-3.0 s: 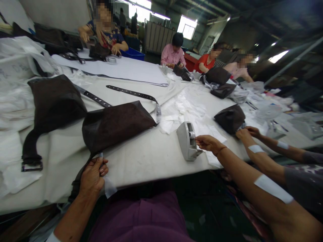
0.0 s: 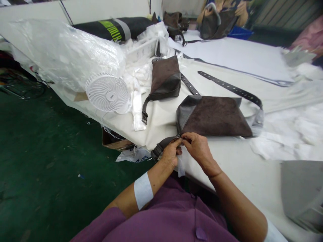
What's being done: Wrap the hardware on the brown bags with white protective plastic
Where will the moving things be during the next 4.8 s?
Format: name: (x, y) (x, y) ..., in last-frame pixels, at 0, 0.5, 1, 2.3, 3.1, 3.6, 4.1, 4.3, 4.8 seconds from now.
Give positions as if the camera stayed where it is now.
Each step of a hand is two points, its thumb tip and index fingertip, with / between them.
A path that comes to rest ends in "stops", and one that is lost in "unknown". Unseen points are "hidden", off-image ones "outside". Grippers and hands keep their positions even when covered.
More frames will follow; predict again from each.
white plastic strip: (181, 161) (186, 163) (191, 169) (188, 171) (190, 182) (191, 182) (195, 179) (217, 178) (215, 159)
piece of clear tape: (181, 138) (186, 141) (186, 145) hidden hidden hidden hidden hidden hidden
left hand: (182, 138)/(180, 141) (183, 141)/(182, 143) (187, 144)/(186, 145) (190, 145)/(187, 147) (191, 150)/(190, 153) (194, 149)/(191, 152) (199, 152)/(196, 154) (199, 155)/(197, 160) (208, 158)/(207, 158)
right hand: (184, 139)/(181, 138) (191, 143)/(191, 142) (191, 146)/(191, 146) (195, 151)/(193, 153) (189, 146)/(192, 152) (193, 145)/(192, 149) (197, 154)/(196, 155) (202, 152)/(202, 156) (216, 159)/(216, 163)

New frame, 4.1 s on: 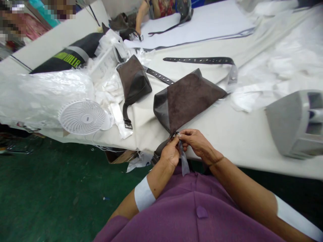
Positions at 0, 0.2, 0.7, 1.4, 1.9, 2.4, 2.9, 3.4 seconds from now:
white plastic strip: (184, 159) (202, 150) (195, 134) (193, 135) (192, 138) (195, 139) (198, 138) (218, 159)
left hand: (180, 133)/(180, 136) (179, 136)/(181, 142) (188, 136)/(189, 136) (192, 139)/(187, 141) (194, 135)/(189, 138) (196, 144)/(201, 134) (197, 158)/(197, 147) (195, 144)/(192, 143)
right hand: (176, 136)/(178, 138) (182, 133)/(183, 136) (195, 134)/(197, 136) (195, 137)/(197, 140) (194, 136)/(193, 140) (198, 139)/(197, 141) (198, 140)/(194, 139) (195, 142)/(196, 142)

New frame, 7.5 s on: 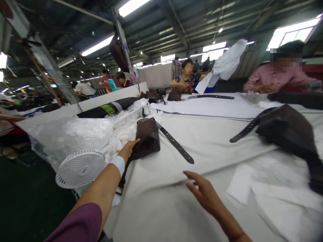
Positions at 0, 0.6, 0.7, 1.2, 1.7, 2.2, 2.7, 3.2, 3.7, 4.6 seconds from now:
brown bag with black strap: (146, 137) (188, 151) (210, 173) (236, 228) (214, 206) (214, 204) (219, 216) stops
white plastic strip: hidden hidden hidden hidden outside (284, 224) hidden hidden hidden hidden
left hand: (143, 139)/(141, 142) (173, 158)/(178, 156) (191, 188)/(197, 181) outside outside outside unknown
right hand: (189, 182)/(185, 172) (233, 202)/(222, 185) (234, 206)/(224, 189) (241, 228)/(236, 217) (241, 240)/(237, 225) (277, 228)/(271, 224) unknown

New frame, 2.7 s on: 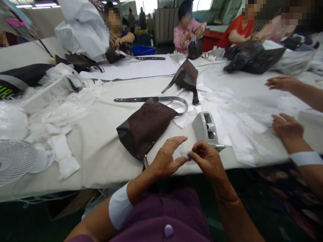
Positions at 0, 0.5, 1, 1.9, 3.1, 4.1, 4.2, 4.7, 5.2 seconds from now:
white plastic strip: (186, 155) (198, 171) (188, 173) (180, 192) (185, 192) (159, 183) (163, 185) (160, 188) (159, 186)
left hand: (185, 160)/(188, 143) (194, 161)/(192, 166) (190, 168)/(184, 161) (181, 168)/(175, 171) (182, 182)/(182, 176) (140, 166)/(141, 168) (141, 161)/(143, 165) (140, 163)/(138, 165) (145, 160)/(143, 164)
right hand: (190, 152)/(194, 152) (200, 165)/(199, 161) (190, 164)/(197, 170) (188, 166)/(193, 163) (191, 178)/(191, 180) (161, 172)/(158, 174) stops

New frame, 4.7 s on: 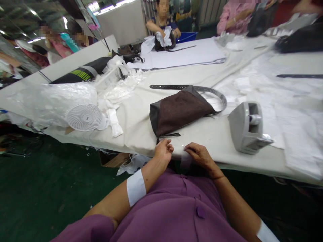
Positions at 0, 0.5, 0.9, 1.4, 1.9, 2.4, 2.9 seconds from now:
white plastic strip: (185, 158) (185, 157) (185, 152) (182, 152) (181, 152) (174, 150) (173, 147)
left hand: (168, 138)/(167, 139) (173, 136)/(172, 139) (178, 137)/(175, 138) (175, 141)/(175, 140) (172, 142)/(172, 141) (166, 142)/(164, 141) (164, 137)/(162, 137)
right hand: (187, 149)/(184, 150) (188, 150)/(184, 151) (186, 148)/(182, 149) (183, 146)/(182, 146) (174, 142)/(175, 144) (165, 136)/(165, 138) (164, 132)/(164, 130)

